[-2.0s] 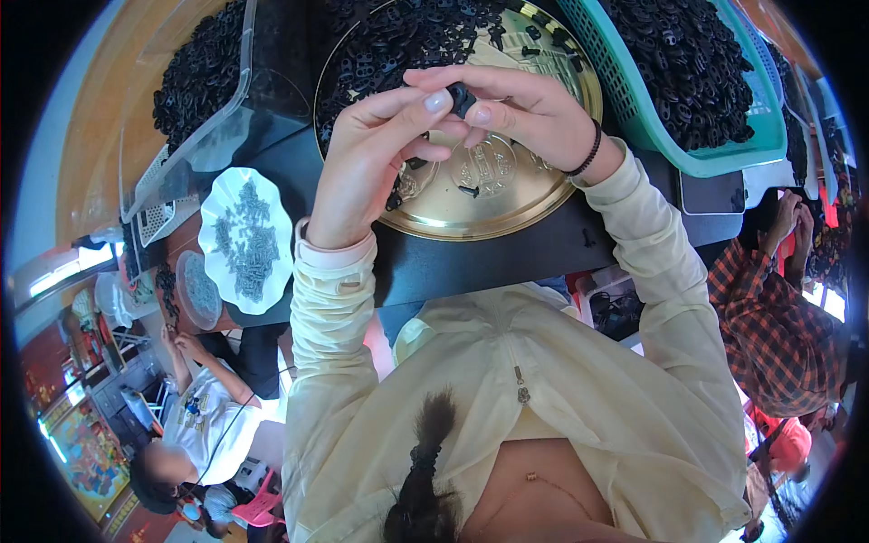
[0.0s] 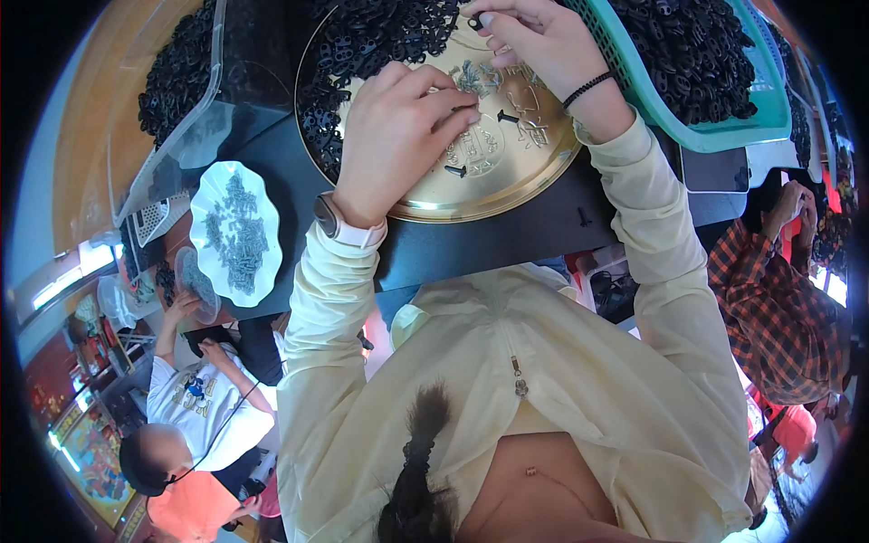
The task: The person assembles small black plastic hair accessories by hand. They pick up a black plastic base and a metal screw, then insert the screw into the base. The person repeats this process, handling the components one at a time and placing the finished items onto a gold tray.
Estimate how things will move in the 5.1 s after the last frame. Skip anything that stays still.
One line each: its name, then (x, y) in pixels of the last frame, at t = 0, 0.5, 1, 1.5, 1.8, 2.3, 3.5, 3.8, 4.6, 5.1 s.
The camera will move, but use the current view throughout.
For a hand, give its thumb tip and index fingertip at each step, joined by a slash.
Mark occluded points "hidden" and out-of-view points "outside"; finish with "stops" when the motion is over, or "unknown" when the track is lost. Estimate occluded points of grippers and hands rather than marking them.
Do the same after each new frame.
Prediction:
small black plastic insert: (475, 22) (480, 18) (455, 47) (461, 37) (471, 41) (474, 37) (453, 56) (450, 63) (458, 71) (466, 40)
tiny metal screw: hidden hidden hidden hidden hidden hidden (445, 61) (445, 67) (456, 77) hidden
left hand: (468, 115)/(467, 103) (480, 110)/(474, 101) (439, 76)/(431, 62) (446, 85)/(434, 74) (484, 109)/(481, 97) (471, 98)/(462, 88) (443, 74)/(423, 59) (439, 75)/(420, 70) (450, 82)/(444, 73) (395, 60)/(385, 43)
right hand: (486, 14)/(473, 15) (482, 20)/(467, 17) (464, 53)/(454, 37) (472, 41)/(460, 34) (484, 36)/(472, 26) (485, 38)/(468, 30) (476, 58)/(460, 51) (464, 67)/(460, 52) (468, 76)/(463, 64) (479, 43)/(469, 28)

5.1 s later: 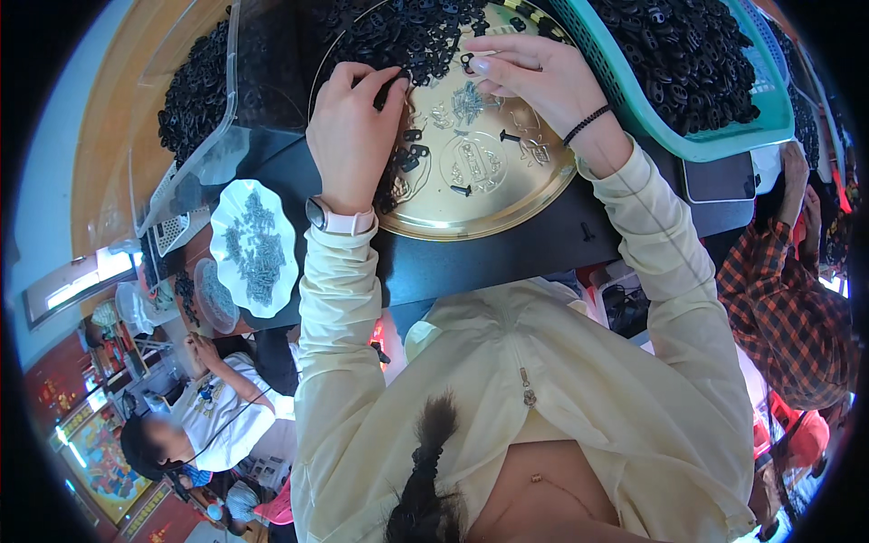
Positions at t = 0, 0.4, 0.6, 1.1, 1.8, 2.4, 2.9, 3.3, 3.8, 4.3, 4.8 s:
small black plastic insert: (467, 62) (463, 68) (462, 68) (461, 70) (459, 73) (452, 78) hidden hidden hidden hidden hidden
round black plastic base: (403, 75) (436, 75) (438, 74) (440, 80) (432, 81) (439, 81) (442, 98) (430, 73) hidden hidden hidden
left hand: (401, 83)/(392, 67) (434, 89)/(426, 70) (436, 91)/(428, 68) (431, 89)/(433, 61) (421, 80)/(427, 66) (433, 90)/(436, 72) (434, 102)/(452, 89) (411, 85)/(424, 71) (342, 76)/(345, 69) (363, 101)/(361, 80) (411, 81)/(403, 67)
right hand: (478, 65)/(470, 50) (477, 70)/(463, 57) (475, 69)/(465, 57) (472, 74)/(464, 59) (473, 74)/(463, 63) (466, 83)/(455, 68) (457, 100)/(423, 85) (440, 93)/(417, 69) outside outside (441, 71)/(424, 51)

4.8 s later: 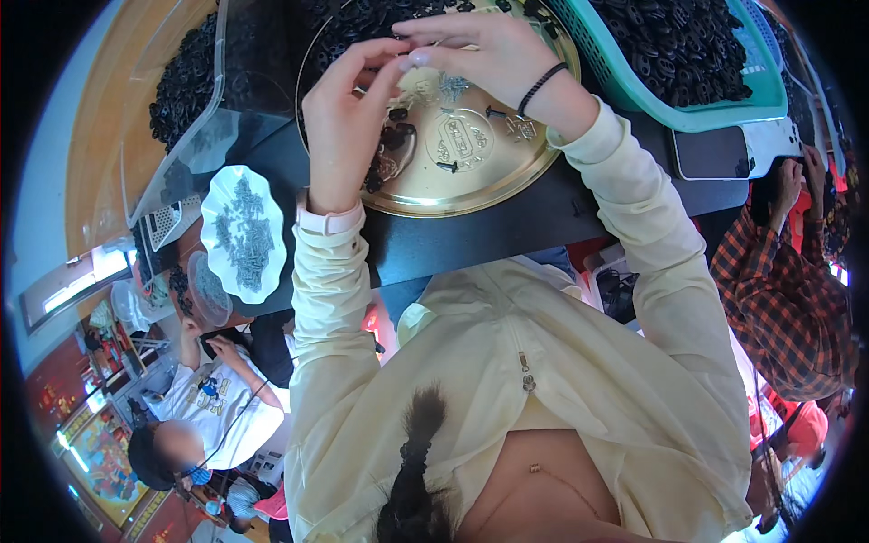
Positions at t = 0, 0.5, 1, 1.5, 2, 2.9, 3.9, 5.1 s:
small black plastic insert: (409, 52) (443, 26) (435, 47) (427, 57) (428, 75) (440, 39) (440, 44) (429, 46)
round black plastic base: hidden hidden hidden hidden hidden hidden (352, 45) (412, 50)
tiny metal screw: hidden hidden (426, 99) (415, 65) (423, 79) hidden hidden hidden
left hand: (395, 61)/(388, 48) (408, 106)/(413, 92) (417, 107)/(415, 93) (412, 83)/(403, 72) (416, 87)/(399, 78) (372, 47)/(365, 27) (353, 53)/(347, 38) (402, 62)/(405, 48)
right hand: (424, 49)/(407, 31) (450, 37)/(438, 27) (444, 47)/(436, 41) (436, 61)/(429, 51) (435, 75)/(432, 64) (448, 44)/(442, 34) (444, 47)/(437, 38) (442, 48)/(429, 36)

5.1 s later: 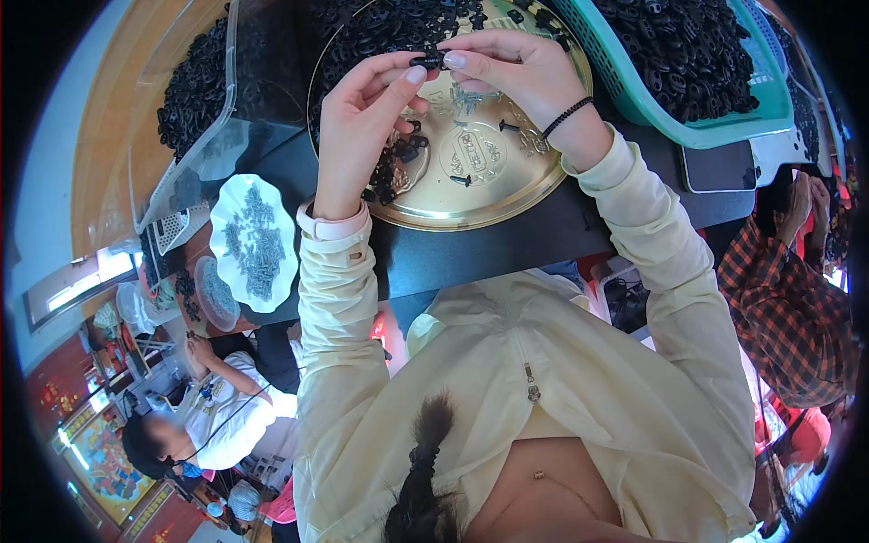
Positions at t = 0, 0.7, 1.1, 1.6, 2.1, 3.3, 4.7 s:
left hand: (416, 74)/(418, 60) (415, 74)/(416, 54) (419, 78)/(414, 55) (408, 83)/(413, 62) (419, 81)/(424, 59) (408, 89)/(402, 82) (424, 79)/(421, 64)
right hand: (455, 61)/(442, 48) (455, 59)/(442, 47) (452, 66)/(440, 50) (444, 71)/(406, 45) (446, 68)/(411, 48) (457, 64)/(447, 56) (447, 64)/(435, 52)

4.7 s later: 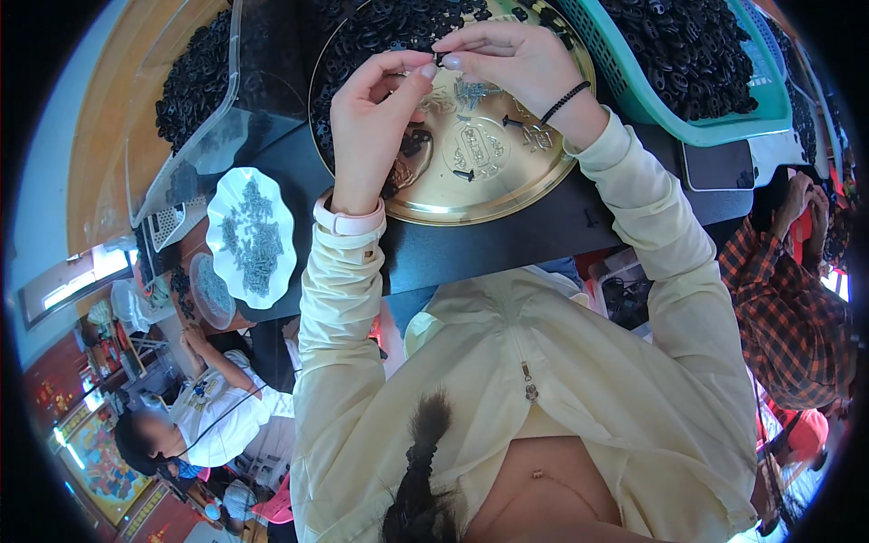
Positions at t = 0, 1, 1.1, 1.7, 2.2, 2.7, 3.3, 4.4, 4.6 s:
small black plastic insert: (440, 58) (466, 41) (465, 41) (456, 47) (454, 46) (453, 44) (451, 51) (454, 39) (457, 34)
round black plastic base: hidden (373, 42) (374, 42) (427, 52) (430, 50) (425, 42) (436, 52) (424, 46) (403, 42)
left hand: (430, 73)/(427, 58) (371, 52)/(368, 35) (372, 50)/(368, 37) (411, 53)/(418, 46) (426, 63)/(424, 37) (420, 53)/(428, 31) (428, 63)/(434, 53) (420, 57)/(430, 46) (400, 53)/(406, 40)
right hand: (453, 58)/(440, 47) (473, 45)/(462, 31) (473, 46)/(462, 31) (467, 50)/(456, 37) (467, 46)/(454, 34) (466, 49)/(456, 34) (460, 59)/(448, 39) (470, 42)/(452, 29) (471, 36)/(462, 30)

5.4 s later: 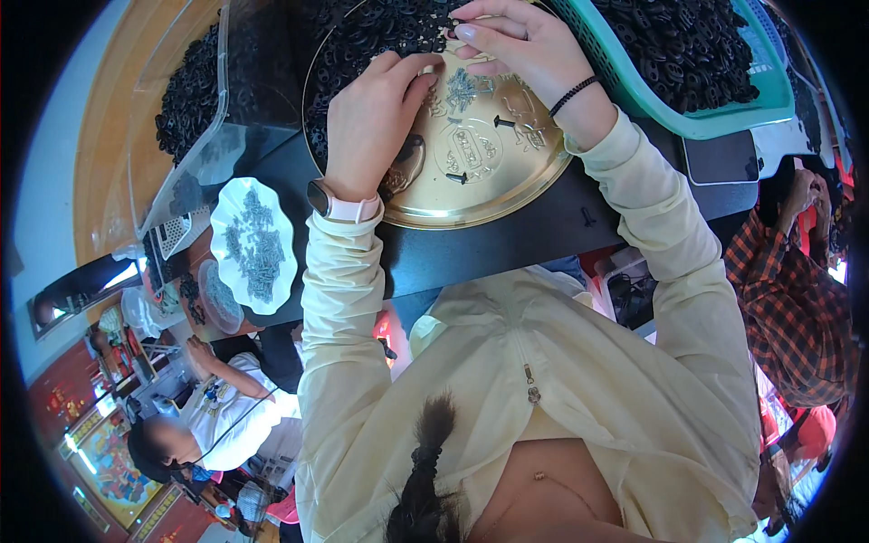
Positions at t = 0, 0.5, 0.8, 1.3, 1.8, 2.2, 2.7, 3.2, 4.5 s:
small black plastic insert: (452, 33) (450, 37) (450, 38) (452, 38) (436, 61) (436, 68) (437, 65) (437, 59) (433, 56)
round black plastic base: hidden hidden (415, 89) (407, 104) (400, 77) (402, 79) (405, 82) (408, 63) (419, 57)
tiny metal screw: hidden hidden hidden (436, 99) (429, 66) (431, 71) (429, 69) hidden hidden
left hand: (432, 79)/(430, 69) (437, 88)/(438, 76) (435, 90)/(436, 76) (428, 103)/(423, 92) (422, 77)/(418, 69) (430, 78)/(429, 72) (428, 75)/(414, 63) (414, 71)/(399, 62) (409, 68)/(409, 48)
right hand: (463, 29)/(454, 18) (460, 36)/(447, 28) (460, 36)/(448, 29) (460, 37)/(447, 30) (453, 62)/(444, 47) (449, 70)/(443, 56) (450, 65)/(445, 53) (452, 61)/(440, 48) (448, 54)/(435, 44)

